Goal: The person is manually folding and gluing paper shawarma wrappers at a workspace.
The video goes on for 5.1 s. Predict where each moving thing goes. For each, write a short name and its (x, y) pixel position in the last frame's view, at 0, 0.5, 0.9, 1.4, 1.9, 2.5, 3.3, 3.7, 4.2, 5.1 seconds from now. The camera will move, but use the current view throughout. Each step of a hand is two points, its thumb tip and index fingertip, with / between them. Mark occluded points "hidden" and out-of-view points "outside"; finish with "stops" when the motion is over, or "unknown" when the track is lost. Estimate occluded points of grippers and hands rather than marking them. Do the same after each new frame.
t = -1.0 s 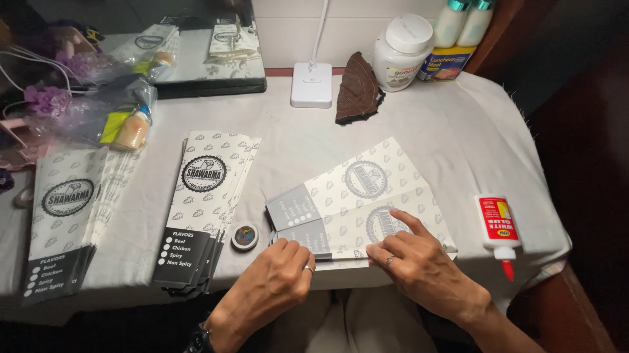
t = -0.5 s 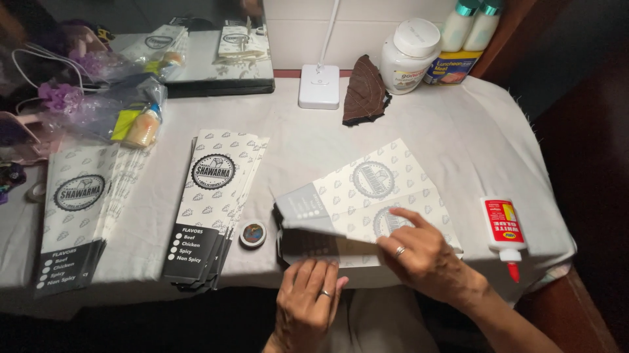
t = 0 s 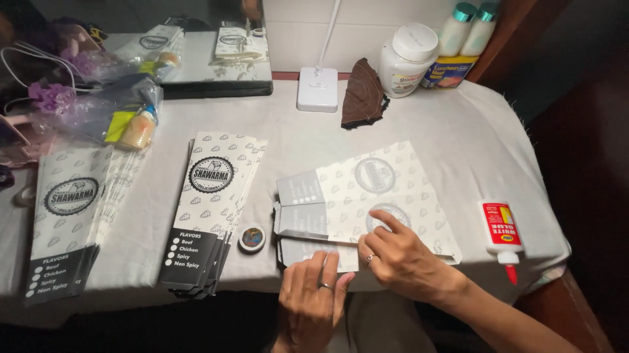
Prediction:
printed paper shawarma wrapper: (360, 216) (357, 216) (356, 216) (362, 219) (363, 219) (364, 220) (364, 220) (365, 218) (378, 214) (388, 198)
left hand: (352, 271)/(336, 253) (361, 268)/(336, 240) (361, 267)/(336, 240) (354, 262)/(336, 243) (317, 237)/(322, 229) (317, 234)/(322, 235) (313, 240)/(327, 232) (331, 235)/(335, 233) (354, 237)/(352, 234) (362, 227)/(358, 254)
right hand: (371, 239)/(375, 258) (349, 163)/(348, 158) (370, 182)/(365, 187) (366, 247)/(364, 242) (372, 248)/(365, 242) (436, 251)/(432, 249) (434, 253)/(433, 251) (435, 242)/(433, 256) (441, 257)/(434, 245) (442, 227)/(439, 217)

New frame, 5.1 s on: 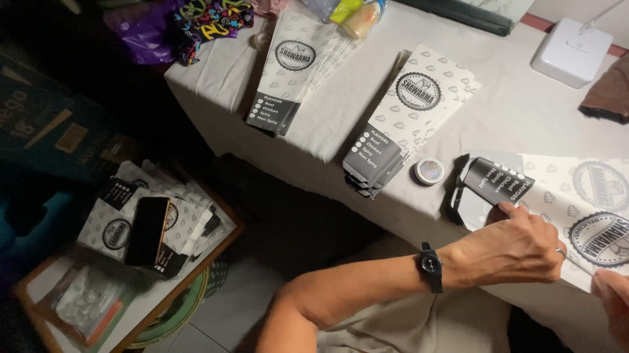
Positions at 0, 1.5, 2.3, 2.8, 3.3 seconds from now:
printed paper shawarma wrapper: (565, 218) (561, 220) (555, 226) (561, 227) (557, 224)
left hand: (543, 229)/(516, 252) (515, 253)/(552, 246) (499, 258)/(556, 241) (518, 259)/(551, 252) (503, 252)/(555, 240)
right hand: (595, 285)/(602, 273) (524, 185)/(518, 173) (625, 250)/(618, 226) (490, 182)/(482, 171) (592, 227)/(589, 206)

